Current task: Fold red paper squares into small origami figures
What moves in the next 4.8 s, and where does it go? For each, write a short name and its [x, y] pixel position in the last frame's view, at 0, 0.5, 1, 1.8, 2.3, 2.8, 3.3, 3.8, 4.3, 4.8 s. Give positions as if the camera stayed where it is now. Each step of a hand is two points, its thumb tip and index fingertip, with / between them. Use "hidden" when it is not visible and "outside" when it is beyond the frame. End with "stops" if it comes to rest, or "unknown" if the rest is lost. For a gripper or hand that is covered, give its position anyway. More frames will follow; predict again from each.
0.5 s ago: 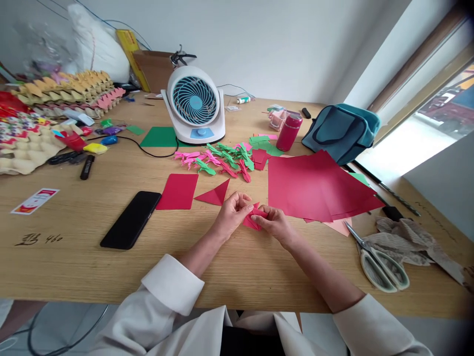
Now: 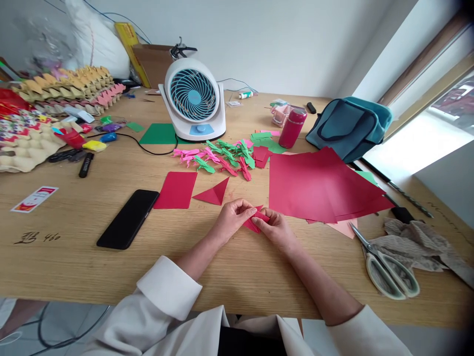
small folded red origami paper: [256, 219] [251, 214] [257, 208] [253, 208] [249, 212] [250, 217] [253, 218] [249, 211] [249, 219] [248, 232]
left hand: [258, 209]/[253, 213] [252, 204]/[245, 210] [255, 205]/[247, 215] [249, 202]/[243, 213] [251, 202]/[246, 209] [252, 204]/[247, 204] [257, 214]/[252, 214] [245, 198]/[250, 205] [252, 216]/[250, 216] [243, 229]/[243, 229]
right hand: [251, 220]/[259, 224] [251, 223]/[249, 226] [255, 215]/[257, 224] [251, 220]/[256, 230] [247, 226]/[259, 233] [251, 227]/[257, 233] [256, 218]/[257, 213] [258, 215]/[259, 215] [259, 222]/[259, 219] [263, 231]/[258, 232]

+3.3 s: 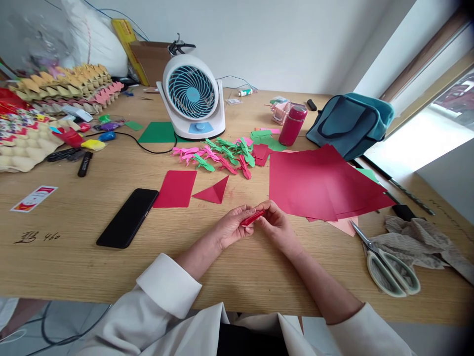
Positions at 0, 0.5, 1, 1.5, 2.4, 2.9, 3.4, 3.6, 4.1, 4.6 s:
small folded red origami paper: [253, 217] [249, 209] [249, 218] [248, 231] [251, 230] [250, 227] [254, 228] [255, 230] stops
left hand: [257, 212]/[252, 212] [245, 196]/[250, 203] [252, 215]/[250, 214] [243, 227]/[243, 227] [248, 237]/[255, 239] [245, 242]/[256, 237] [251, 236]/[254, 237] [254, 234]/[253, 236] stops
right hand: [256, 217]/[257, 212] [258, 213]/[259, 213] [259, 220]/[259, 217] [263, 229]/[258, 230] [261, 237]/[257, 239] [262, 244]/[255, 240] [264, 237]/[259, 239] [263, 238]/[260, 240] stops

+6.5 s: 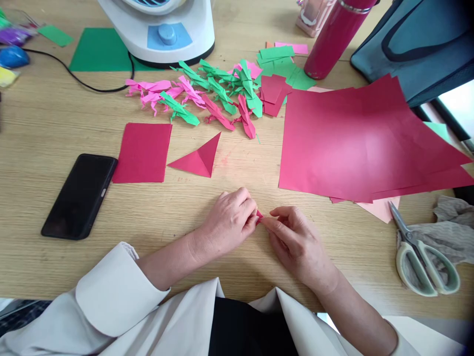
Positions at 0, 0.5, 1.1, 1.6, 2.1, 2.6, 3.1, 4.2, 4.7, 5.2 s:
small folded red origami paper: [258, 216] [252, 217] [250, 214] [250, 213] [252, 215] [250, 214] [255, 215] [257, 206] [258, 202] [258, 208]
left hand: [255, 213]/[252, 218] [246, 216]/[252, 219] [243, 230]/[256, 222] [241, 231]/[259, 219] [239, 230]/[258, 219] [241, 235]/[258, 220] [252, 230]/[258, 222] [254, 190]/[247, 199] [246, 185]/[248, 182] [249, 190]/[247, 194]
right hand: [275, 231]/[259, 223] [274, 230]/[260, 223] [273, 229]/[260, 225] [272, 230]/[260, 226] [281, 235]/[261, 222] [277, 241]/[259, 229] [280, 229]/[266, 223] [247, 211]/[244, 192] [251, 203]/[249, 195] [255, 205]/[255, 196]

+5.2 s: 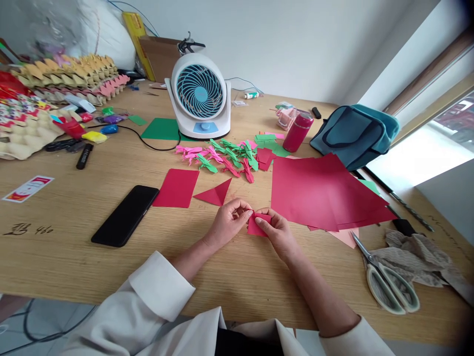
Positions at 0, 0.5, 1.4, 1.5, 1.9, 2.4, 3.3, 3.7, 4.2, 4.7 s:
small folded red origami paper: [258, 223] [254, 224] [253, 223] [253, 223] [254, 221] [252, 223] stops
left hand: [252, 211]/[250, 215] [252, 212]/[250, 212] [253, 215]/[251, 213] [253, 215]/[252, 213] [254, 215]/[250, 214] [254, 215]/[250, 215] [247, 212]/[247, 209] [249, 212]/[249, 208] [251, 215]/[251, 204] [254, 215]/[252, 218]

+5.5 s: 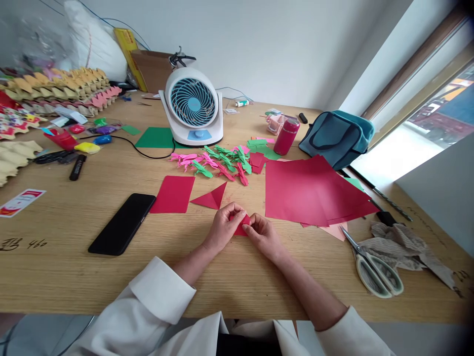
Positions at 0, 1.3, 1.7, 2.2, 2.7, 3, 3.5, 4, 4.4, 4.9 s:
white-handled scissors: [370, 265] [357, 254] [363, 259] [372, 251] [316, 207] [264, 218] [261, 231] stops
right hand: [242, 225]/[250, 230] [350, 256]/[358, 252] [363, 261]/[370, 260] [368, 263]/[378, 256] [305, 213]/[306, 208] [261, 221]/[257, 225] [255, 238]/[257, 243] [254, 237]/[256, 244] stops

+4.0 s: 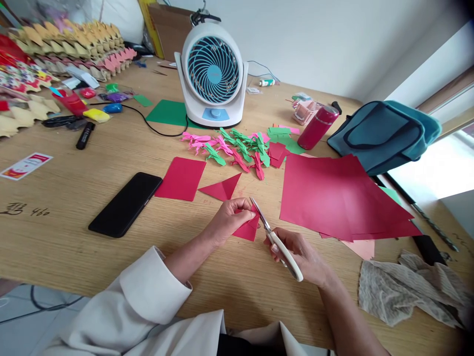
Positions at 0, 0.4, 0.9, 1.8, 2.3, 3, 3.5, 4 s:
small folded red origami paper: [248, 224] [248, 226] [247, 225] [244, 214] [249, 216] [251, 217] [245, 211] [249, 228]
white-handled scissors: [275, 239] [275, 240] [275, 241] [278, 233] [375, 267] [379, 264] stops
left hand: [256, 215]/[249, 219] [256, 215]/[248, 220] [257, 215]/[248, 220] [254, 206]/[247, 208] [255, 208]/[249, 210] [257, 209]/[250, 211] [255, 210]/[248, 202] [261, 218]/[249, 213]
right hand: [267, 245]/[267, 250] [267, 246]/[269, 252] [268, 246]/[270, 253] [281, 246]/[290, 251] [371, 271]/[377, 271] [314, 266]/[310, 257] [236, 350]/[230, 324] [243, 227]/[233, 219]

